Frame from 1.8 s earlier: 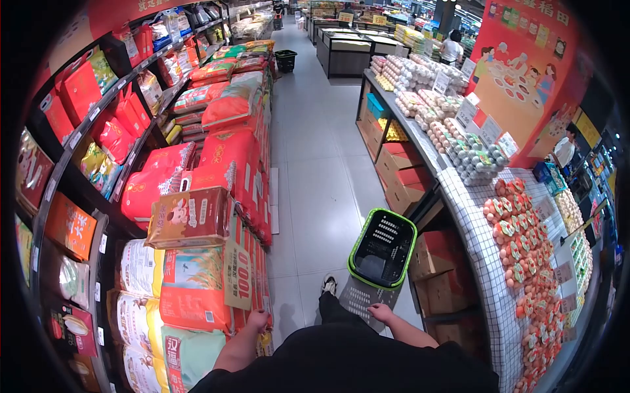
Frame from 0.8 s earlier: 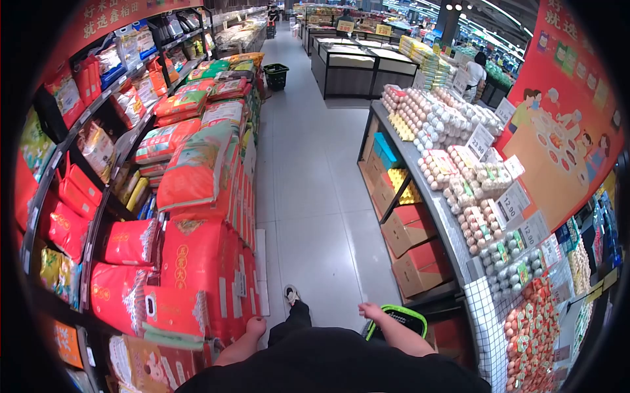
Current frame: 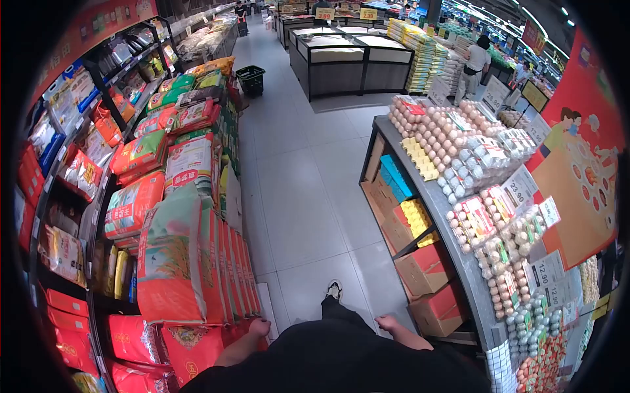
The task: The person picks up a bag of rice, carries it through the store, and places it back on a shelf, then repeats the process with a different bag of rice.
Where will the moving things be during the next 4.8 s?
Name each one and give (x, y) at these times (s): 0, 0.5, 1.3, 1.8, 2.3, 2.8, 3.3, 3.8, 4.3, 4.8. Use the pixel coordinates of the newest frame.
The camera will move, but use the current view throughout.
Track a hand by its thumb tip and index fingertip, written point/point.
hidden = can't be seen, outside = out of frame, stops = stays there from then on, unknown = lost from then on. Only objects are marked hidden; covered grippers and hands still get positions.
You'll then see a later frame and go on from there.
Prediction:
left hand: (269, 321)/(266, 321) (266, 261)/(264, 265) (242, 159)/(240, 165) (240, 154)/(237, 161) (226, 101)/(226, 103) (197, 91)/(195, 96) (194, 93)/(195, 97) (198, 90)/(199, 96) (202, 92)/(206, 98) (204, 86)/(206, 89)
right hand: (374, 318)/(377, 321) (372, 216)/(372, 221) (331, 160)/(335, 165) (312, 122)/(317, 126) (286, 99)/(289, 102) (269, 85)/(272, 87) (204, 81)/(204, 84) (198, 89)/(200, 93) (201, 86)/(205, 90) (201, 83)/(204, 87)

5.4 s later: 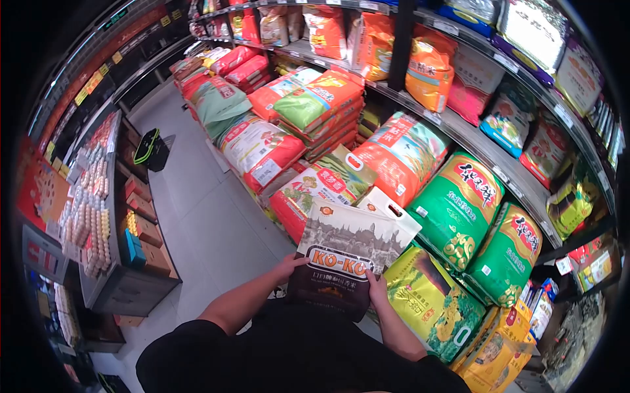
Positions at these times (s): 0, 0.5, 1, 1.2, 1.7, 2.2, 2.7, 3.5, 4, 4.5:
brown KO-KO rice bag: (338, 261) (247, 253) (192, 253) (190, 246) (179, 201) (175, 171) (158, 158) (158, 126) (165, 109) (156, 108)
left hand: (309, 259)/(312, 259) (215, 257)/(223, 257) (165, 255)/(175, 259) (165, 246)/(175, 252) (157, 197)/(165, 206) (155, 167)/(161, 175) (142, 155)/(147, 160) (146, 122)/(150, 128) (153, 106)/(156, 110) (146, 107)/(149, 110)
right hand: (368, 271)/(369, 268) (257, 244)/(261, 242) (192, 234)/(198, 241) (190, 226)/(195, 235) (181, 178)/(185, 186) (177, 153)/(178, 160) (158, 140)/(160, 147) (161, 111)/(162, 116) (167, 98)/(168, 104) (157, 96)/(158, 100)

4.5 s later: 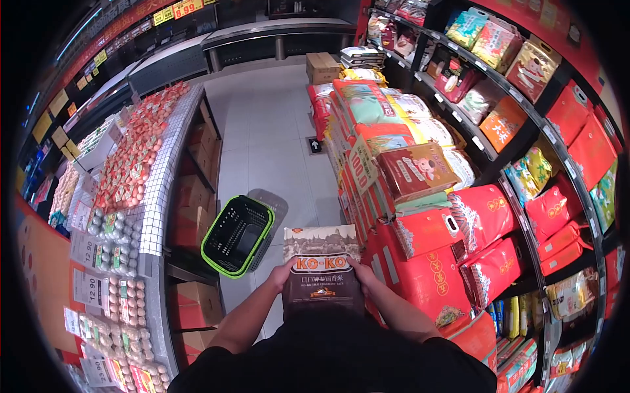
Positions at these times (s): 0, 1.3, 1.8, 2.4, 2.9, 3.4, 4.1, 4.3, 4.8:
brown KO-KO rice bag: (322, 269) (314, 139) (293, 106) (270, 85) (269, 73) (264, 59) (260, 52) (263, 48) (273, 41)
left hand: (295, 258)/(300, 267) (297, 131)/(298, 142) (278, 100)/(280, 110) (256, 83)/(259, 90) (259, 72)/(261, 80) (256, 56)/(256, 64) (252, 50)/(253, 55) (255, 46)/(256, 51) (267, 38)/(267, 42)
right hand: (349, 258)/(343, 267) (333, 133)/(329, 141) (309, 99)/(306, 106) (280, 77)/(280, 84) (280, 67)/(278, 73) (275, 56)/(273, 60) (268, 49)/(267, 53) (270, 45)/(269, 49) (280, 40)/(279, 43)

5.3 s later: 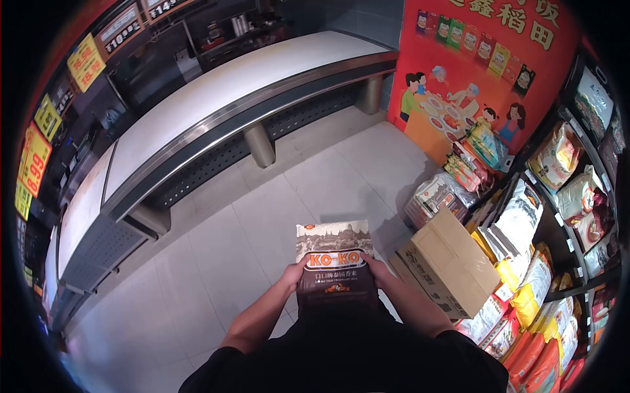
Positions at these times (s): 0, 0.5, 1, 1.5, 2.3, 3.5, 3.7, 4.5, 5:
brown KO-KO rice bag: (336, 264) (337, 190) (379, 150) (409, 143) (456, 173) (452, 205) stops
left hand: (307, 255)/(313, 264) (315, 177)/(319, 189) (365, 131)/(364, 144) (408, 122)/(404, 131) (469, 163)/(461, 166) (452, 166)/(451, 169) (449, 155)/(449, 158) (439, 161)/(439, 161) (407, 192)/(410, 199)
right hand: (362, 253)/(355, 261) (359, 173)/(355, 183) (400, 145)/(393, 152) (429, 143)/(421, 150) (466, 182)/(458, 182) (420, 186)/(412, 194) (411, 176)/(402, 182) (367, 169)/(361, 175) (319, 170)/(317, 167)

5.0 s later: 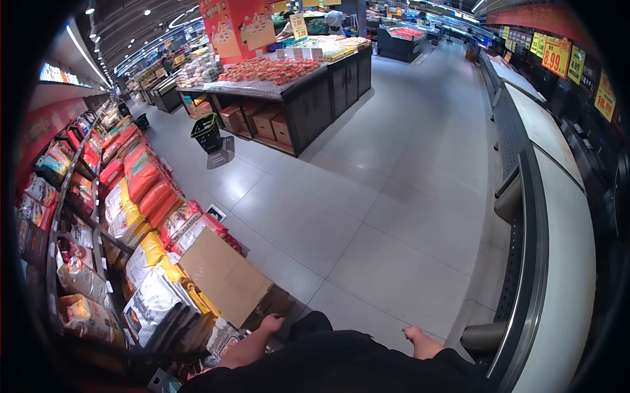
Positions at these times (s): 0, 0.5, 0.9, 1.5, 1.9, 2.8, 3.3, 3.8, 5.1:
left hand: (283, 319)/(279, 317) (292, 274)/(289, 275) (272, 213)/(268, 216) (259, 205)/(256, 212) (254, 151)/(252, 154) (209, 152)/(209, 157) (189, 149)/(189, 154) (185, 143)/(185, 148) (156, 134)/(156, 137)
right hand: (401, 329)/(406, 333) (391, 310)/(396, 312) (364, 205)/(369, 208) (350, 181)/(356, 184) (307, 130)/(311, 134) (252, 128)/(256, 130) (230, 117)/(233, 118) (216, 118)/(219, 120) (176, 110)/(178, 112)

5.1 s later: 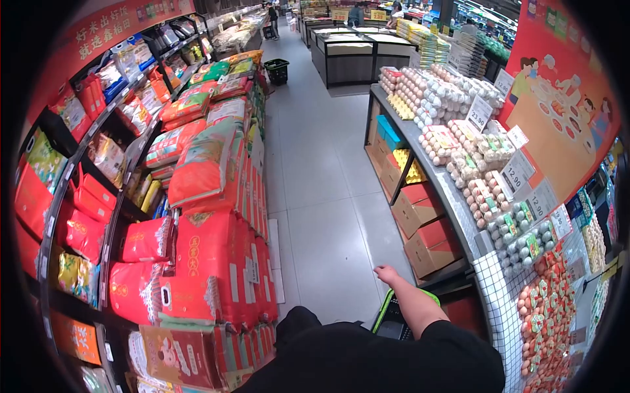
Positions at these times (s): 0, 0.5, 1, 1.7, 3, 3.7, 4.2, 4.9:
left hand: (275, 348)/(274, 349) (271, 248)/(269, 250) (268, 186)/(267, 190) (283, 149)/(280, 155) (268, 85)/(267, 89) (246, 72)/(248, 77) (243, 75)/(246, 80) (241, 68)/(240, 72)
right hand: (374, 272)/(376, 271) (390, 285)/(396, 288) (353, 205)/(357, 209) (345, 116)/(347, 119) (322, 77)/(324, 79) (267, 58)/(269, 61) (243, 69)/(243, 70) (237, 69)/(238, 70)

